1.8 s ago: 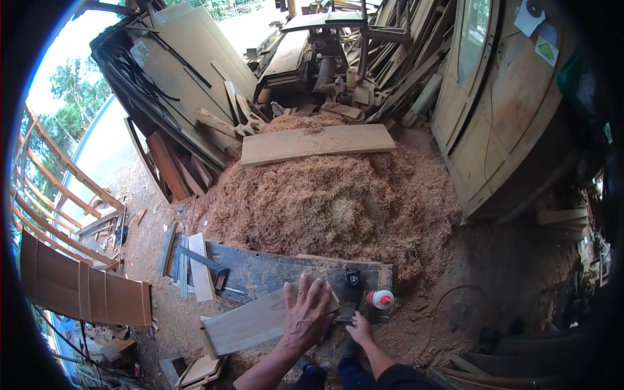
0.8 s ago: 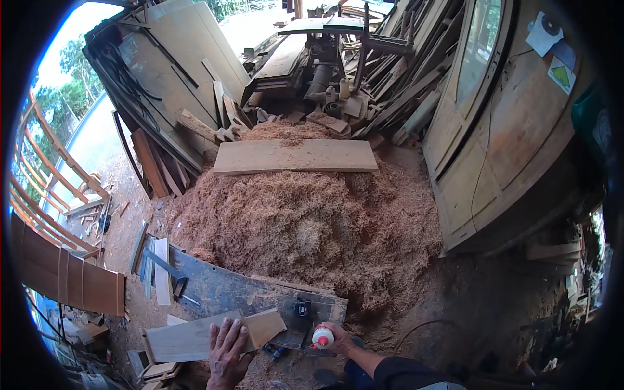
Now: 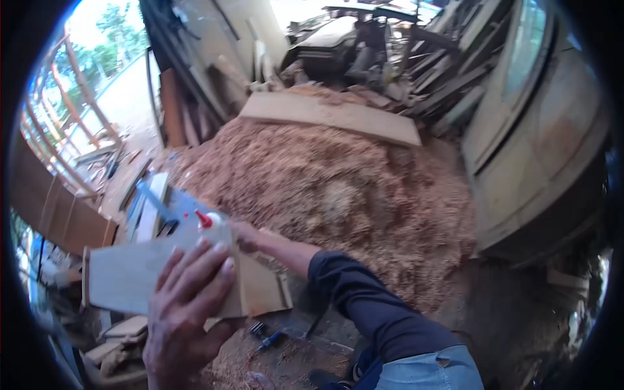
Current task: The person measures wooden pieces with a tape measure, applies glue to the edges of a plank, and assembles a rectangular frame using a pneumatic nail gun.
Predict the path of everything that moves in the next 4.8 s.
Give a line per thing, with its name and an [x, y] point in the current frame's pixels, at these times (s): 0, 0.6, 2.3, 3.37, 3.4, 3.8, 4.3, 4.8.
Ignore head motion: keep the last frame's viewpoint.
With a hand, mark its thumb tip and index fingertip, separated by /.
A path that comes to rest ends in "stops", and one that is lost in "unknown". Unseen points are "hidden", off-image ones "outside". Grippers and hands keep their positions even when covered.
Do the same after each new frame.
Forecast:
rectangular wooden frame: [166, 276] [251, 306] [234, 310] [237, 304] [238, 305] [240, 304] [210, 324] [172, 318]
left hand: [237, 327]/[226, 272] [220, 316]/[205, 249] [223, 306]/[191, 247] [235, 318]/[182, 251] [236, 319]/[183, 251] [236, 325]/[180, 251] [236, 299]/[228, 259] [260, 285]/[234, 246]
right hand: [219, 248]/[214, 227] [223, 221]/[218, 203] [220, 311]/[210, 227] [221, 321]/[210, 234] [221, 321]/[210, 235] [216, 319]/[206, 232] [235, 302]/[226, 229] [237, 280]/[243, 225]

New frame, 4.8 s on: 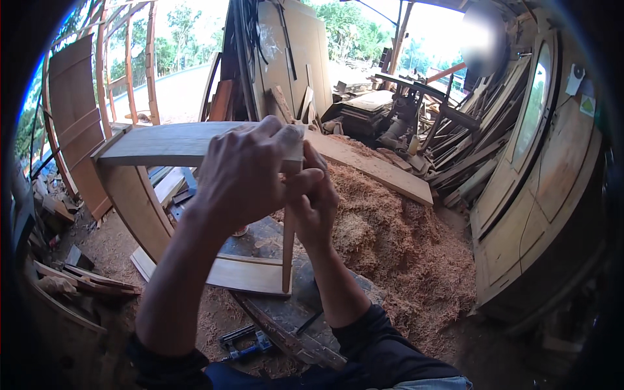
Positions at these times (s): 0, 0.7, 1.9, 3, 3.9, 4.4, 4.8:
rectangular wooden frame: [190, 200] [186, 198] [187, 176] [183, 160] [178, 157] [188, 150] [184, 146]
left hand: [309, 180]/[300, 143] [295, 170]/[285, 153] [302, 208]/[292, 168] [301, 196]/[285, 153] [292, 212]/[284, 162] [296, 195]/[288, 157] [296, 188]/[290, 155]
right hand: [281, 186]/[306, 143] [298, 176]/[304, 155] [280, 241]/[292, 193] [270, 227]/[283, 183] [268, 221]/[284, 175] [275, 211]/[288, 167] [276, 216]/[291, 164]

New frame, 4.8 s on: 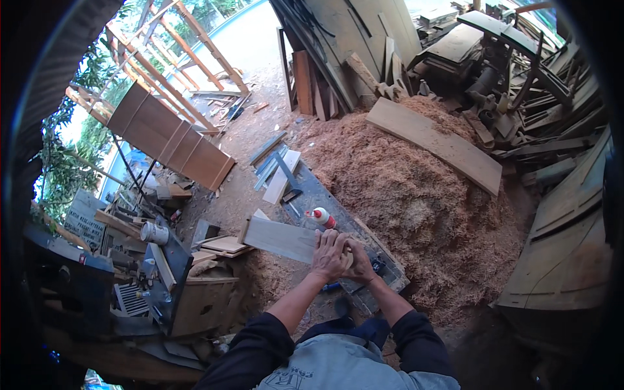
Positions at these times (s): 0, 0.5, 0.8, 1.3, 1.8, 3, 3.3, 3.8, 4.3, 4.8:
rectangular wooden frame: [289, 241] [288, 240] [289, 241] [288, 241] [288, 242] [329, 241] [334, 245] [342, 247] stops
left hand: [345, 253]/[343, 233] [343, 254]/[343, 233] [345, 252]/[343, 235] [345, 249]/[342, 235] [346, 250]/[343, 238] [334, 255]/[337, 233] [330, 248]/[332, 231] [322, 242]/[327, 232] [323, 243]/[330, 231] [327, 245]/[333, 233]

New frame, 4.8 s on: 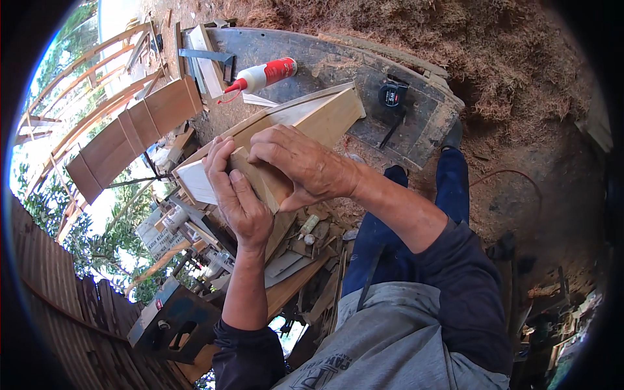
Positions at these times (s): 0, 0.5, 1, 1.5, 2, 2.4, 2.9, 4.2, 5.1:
rectangular wooden frame: [263, 146] [262, 145] [246, 172] [249, 181] [251, 128] [255, 145] [226, 180] [221, 170] [220, 169]
blue and grey pneumatic nail gun: [357, 134] [357, 134] [357, 134] [357, 134] [357, 134] [358, 139] [318, 252] [199, 225] [221, 199]
left hand: [236, 171]/[231, 142] [238, 172]/[232, 142] [256, 181]/[216, 128] [253, 171]/[216, 127] [182, 201]/[152, 180] [224, 203]/[185, 187] [233, 154]/[220, 129] [246, 153]/[229, 121] [244, 151]/[226, 119]
right hand: [281, 202]/[255, 159] [282, 204]/[255, 158] [284, 199]/[258, 149] [345, 182]/[348, 176] [363, 120]/[372, 117] [361, 120]/[368, 120] [352, 208]/[357, 207] [237, 247]/[235, 216] [233, 254]/[237, 217]

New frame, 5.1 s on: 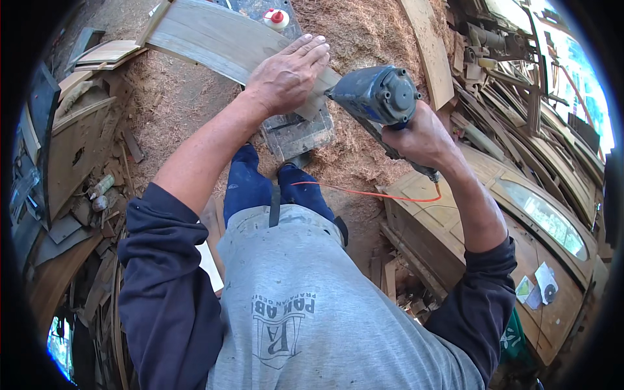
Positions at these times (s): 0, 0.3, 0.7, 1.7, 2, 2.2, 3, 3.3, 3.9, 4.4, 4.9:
rectangular wooden frame: [234, 47] [231, 50] [265, 79] [256, 78] [256, 76] [253, 81] [261, 84] [262, 82] [262, 83] [267, 83] [268, 84]
blue and grey pneumatic nail gun: [382, 107] [379, 106] [386, 110] [387, 127] [389, 122] [384, 123] [378, 115] [376, 116] [377, 112] [377, 108] [380, 103]
left hand: [312, 72]/[327, 50] [308, 68]/[327, 47] [312, 119]/[294, 111] [307, 108]/[295, 105] [307, 109]/[291, 99] [305, 108]/[291, 89] [306, 113]/[295, 90] stops
right hand: [387, 132]/[378, 118] [385, 128]/[376, 112] [385, 122]/[393, 128] [383, 123]/[393, 129] [385, 120]/[394, 127] [381, 122]/[390, 128] [382, 132]/[392, 138] [379, 128]/[392, 139] [382, 129]/[393, 137] [382, 129]/[389, 135] [386, 128]/[392, 131]

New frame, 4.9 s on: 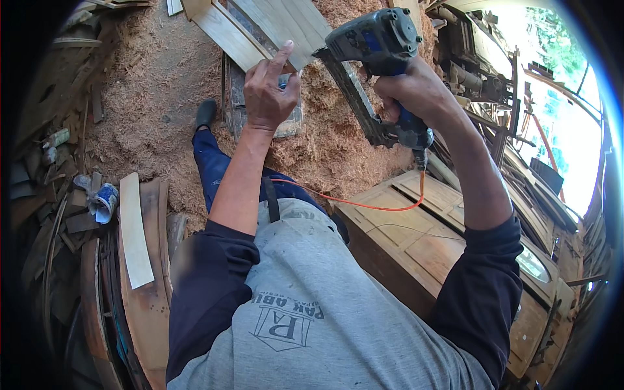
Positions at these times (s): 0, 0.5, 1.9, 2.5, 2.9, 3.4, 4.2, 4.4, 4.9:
rectangular wooden frame: [263, 29] [261, 27] [260, 16] [239, 1] [279, 18] [276, 16] [269, 0] [214, 12] [214, 4]
blue and grey pneumatic nail gun: [376, 64] [375, 67] [361, 78] [328, 131] [288, 129] [285, 117] [290, 121] stops
left hand: [293, 74]/[291, 43] [294, 75]/[290, 45] [282, 17]/[270, 12] [263, 22]/[229, 11] [254, 57]/[279, 16] [228, 23]/[298, 30] [238, 29]/[290, 30] [235, 31]/[287, 29] outside
right hand: [379, 87]/[384, 93] [376, 88]/[380, 94] [358, 104]/[349, 96] [318, 153]/[340, 122] [254, 146]/[271, 127] [245, 136]/[267, 120] [214, 62]/[215, 61] [211, 53]/[210, 51] [215, 54]/[212, 53]

